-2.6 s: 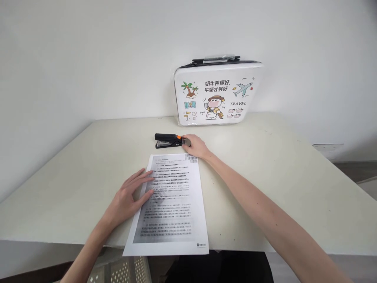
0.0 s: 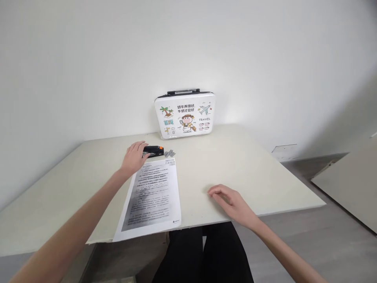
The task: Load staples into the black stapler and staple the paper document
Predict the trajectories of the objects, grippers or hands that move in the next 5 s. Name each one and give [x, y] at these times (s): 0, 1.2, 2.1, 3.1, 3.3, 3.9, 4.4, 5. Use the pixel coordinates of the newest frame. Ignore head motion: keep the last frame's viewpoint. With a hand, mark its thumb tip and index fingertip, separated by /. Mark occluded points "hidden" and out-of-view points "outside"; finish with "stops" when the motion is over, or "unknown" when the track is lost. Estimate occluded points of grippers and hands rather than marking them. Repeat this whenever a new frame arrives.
black stapler with orange button: [153, 151] [216, 178] [219, 183] stops
single silver staple strip: hidden hidden hidden [169, 153] [168, 152] [159, 152] [167, 158] [181, 169]
left hand: [149, 154]/[149, 147] [214, 180]/[213, 175] [209, 187]/[204, 187] [177, 165]/[177, 164] [168, 154]/[168, 151] [162, 154]/[161, 155] [164, 150]/[165, 150] [181, 171]/[183, 162]
right hand: [215, 196]/[209, 197] [233, 169]/[228, 172] [232, 172]/[224, 174] [231, 174]/[223, 178] stops

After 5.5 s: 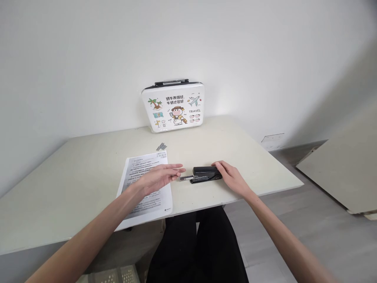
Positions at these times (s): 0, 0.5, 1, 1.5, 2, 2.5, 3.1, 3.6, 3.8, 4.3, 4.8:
single silver staple strip: [174, 167] [180, 174] [175, 173] [178, 174] [181, 174] [181, 176] [185, 176] [186, 178] [186, 177] [186, 178] hidden
left hand: [180, 173]/[184, 167] [181, 179]/[187, 169] [177, 173]/[183, 166] [178, 170]/[182, 167] [180, 170]/[183, 166] [179, 170]/[183, 175] [182, 178]/[185, 177] [185, 179]/[186, 178] [185, 178]/[186, 178] [183, 183]/[183, 182] [199, 184]/[195, 184]
right hand: [218, 164]/[212, 168] [218, 163]/[212, 168] [218, 164]/[213, 168] [218, 164]/[213, 169] [219, 164]/[214, 169] [219, 164]/[213, 169] [218, 164]/[213, 168] [218, 164]/[214, 170] [218, 164]/[214, 169] [218, 165]/[213, 170] [211, 175]/[210, 172]

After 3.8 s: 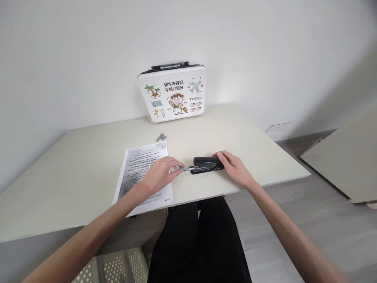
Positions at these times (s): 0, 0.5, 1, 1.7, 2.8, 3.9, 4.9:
black stapler with orange button: [208, 164] [208, 165] [208, 168] [207, 169] [208, 170] [202, 170] [200, 173]
printed paper document: [144, 176] [144, 176] [144, 176] [141, 180] [159, 221] [165, 218] [165, 210]
left hand: [184, 169]/[185, 169] [182, 174]/[182, 173] [198, 174]/[195, 174] [145, 147]/[142, 146] [165, 166]/[163, 169] [189, 197]/[197, 182] [193, 196]/[200, 181]
right hand: [219, 154]/[214, 160] [219, 155]/[214, 160] [212, 165]/[210, 163] [210, 167]/[210, 164] [210, 168]/[210, 165] [191, 157]/[192, 163] [187, 160]/[190, 165]

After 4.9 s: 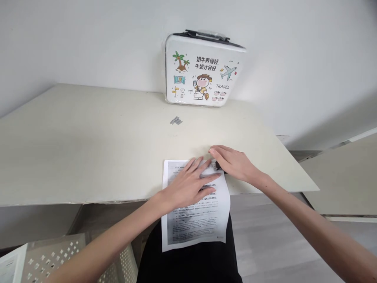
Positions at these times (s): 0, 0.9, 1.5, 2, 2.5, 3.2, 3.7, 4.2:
black stapler with orange button: [223, 167] [221, 166] [230, 165] [229, 164] [235, 157] [246, 153] [258, 147] [262, 146]
printed paper document: [196, 203] [195, 205] [196, 209] [189, 209] [185, 205] [206, 193] [230, 144] [257, 140]
left hand: [216, 191]/[221, 176] [216, 191]/[222, 176] [215, 192]/[218, 179] [204, 189]/[212, 173] [189, 176]/[198, 169] [186, 197]/[198, 175] [228, 149]/[221, 136] [236, 139]/[236, 134]
right hand: [214, 150]/[210, 157] [215, 151]/[209, 156] [211, 155]/[209, 154] [228, 155]/[219, 159] [236, 161]/[238, 158] [247, 157]/[245, 156] [258, 152]/[260, 148] [265, 151]/[263, 146]

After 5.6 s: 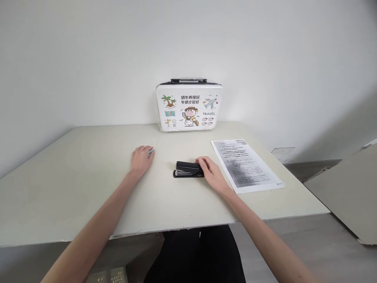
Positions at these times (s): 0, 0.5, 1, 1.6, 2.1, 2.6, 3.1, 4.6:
black stapler with orange button: [190, 170] [188, 172] [184, 172] [191, 166] [190, 167] [194, 164] [195, 165] [161, 146]
left hand: [153, 152]/[154, 150] [169, 159]/[173, 161] [163, 154]/[174, 159] [165, 158]/[167, 156] [163, 162]/[166, 156] [171, 165]/[175, 156] [174, 168]/[177, 157] [159, 160]/[162, 160]
right hand: [198, 162]/[195, 164] [199, 164]/[194, 166] [195, 176]/[185, 177] [204, 173]/[194, 167] [201, 173]/[192, 167] [196, 169]/[198, 164] [196, 169]/[199, 164] [161, 148]/[165, 145]

